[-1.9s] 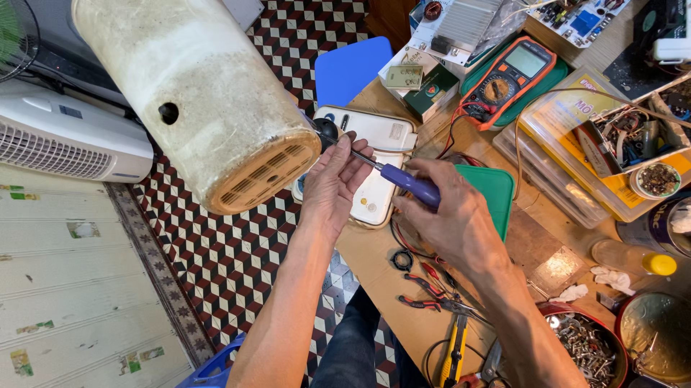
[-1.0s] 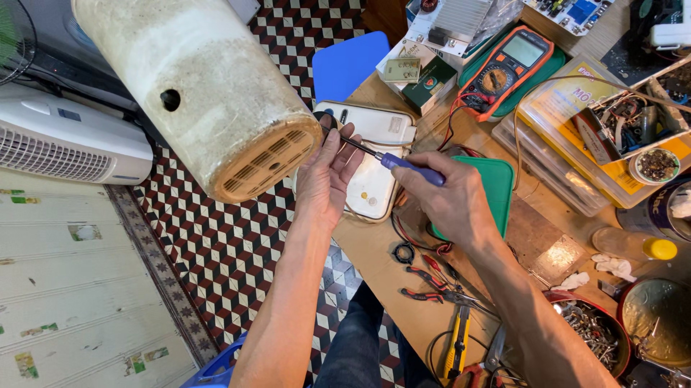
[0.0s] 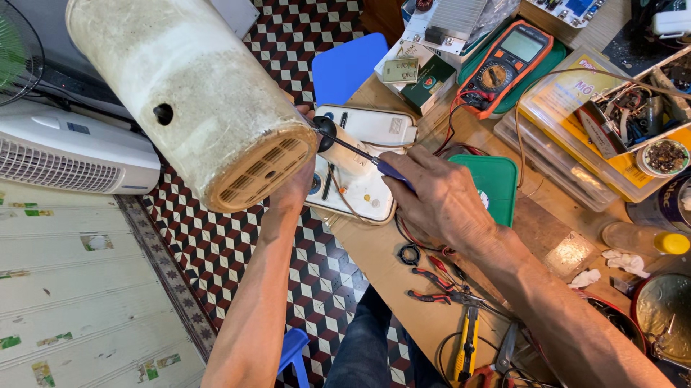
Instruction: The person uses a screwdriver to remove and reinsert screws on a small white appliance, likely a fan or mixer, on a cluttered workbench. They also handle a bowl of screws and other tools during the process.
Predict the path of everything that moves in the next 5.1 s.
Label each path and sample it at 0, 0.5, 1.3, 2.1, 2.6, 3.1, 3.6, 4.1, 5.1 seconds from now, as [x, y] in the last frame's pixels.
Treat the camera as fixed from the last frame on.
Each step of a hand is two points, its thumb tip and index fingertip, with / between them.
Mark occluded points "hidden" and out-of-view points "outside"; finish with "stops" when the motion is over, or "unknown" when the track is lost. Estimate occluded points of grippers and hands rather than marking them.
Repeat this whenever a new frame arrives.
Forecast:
purple-handled screwdriver: [382, 165] [386, 164] [379, 168] [372, 164] [375, 164] [378, 162] [380, 164] [390, 164] [392, 154]
left hand: [296, 137]/[294, 117] [317, 137]/[304, 119] [319, 142]/[310, 131] [320, 140]/[307, 129] [310, 142]/[295, 126] [290, 149]/[303, 125] [312, 148]/[303, 128] [308, 158]/[306, 142] [317, 138]/[327, 136]
right hand: [387, 183]/[386, 160] [390, 164]/[386, 167] [378, 171]/[384, 178] [387, 193]/[382, 167] [384, 177]/[385, 160] [384, 182]/[388, 164] [382, 173]/[390, 164] [388, 162]/[393, 180] [388, 170]/[409, 162]

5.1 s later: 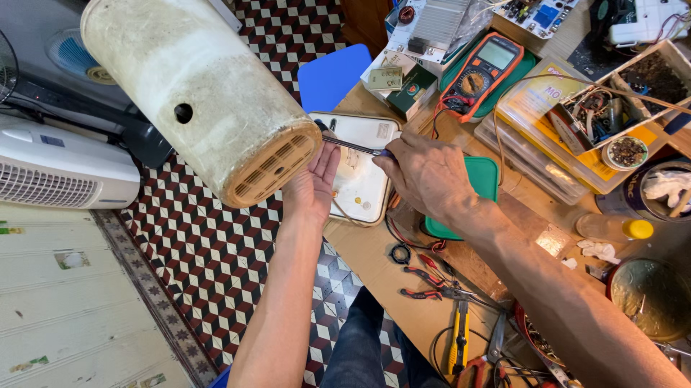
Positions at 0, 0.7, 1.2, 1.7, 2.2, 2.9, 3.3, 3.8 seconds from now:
purple-handled screwdriver: [378, 153] [366, 158] [363, 161] [379, 174] [473, 282] stops
pliers with red and black handles: [437, 288] [437, 288] [437, 288] [437, 288] [437, 288] [444, 299] [495, 385] outside
left hand: [306, 139]/[315, 137] [309, 133]/[317, 132] [316, 140]/[321, 132] [334, 146]/[350, 137] [401, 264]/[406, 250] [428, 300]/[430, 295] outside/[522, 385] outside
right hand: [377, 164]/[396, 155] [371, 167]/[381, 167] [363, 179]/[374, 178] [391, 204]/[396, 196] [503, 300]/[507, 296] [447, 315]/[452, 316] outside outside

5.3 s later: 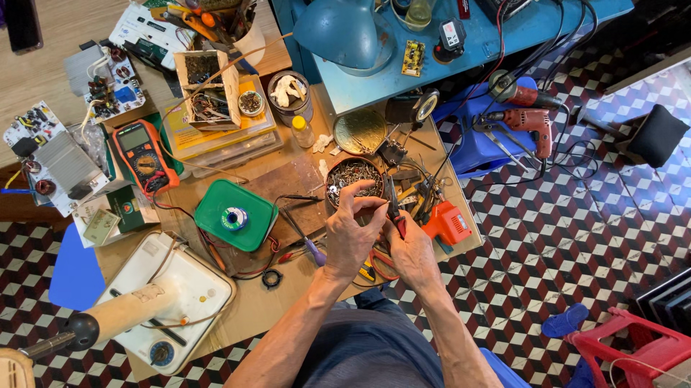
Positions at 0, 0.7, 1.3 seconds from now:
pliers with red and black handles: [395, 211] [466, 251] [625, 262]
left hand: [384, 206]/[369, 182] [449, 268]/[452, 265] [585, 275]/[559, 252]
right hand: [386, 221]/[385, 221] [478, 236]/[430, 254] [553, 299]/[540, 269]

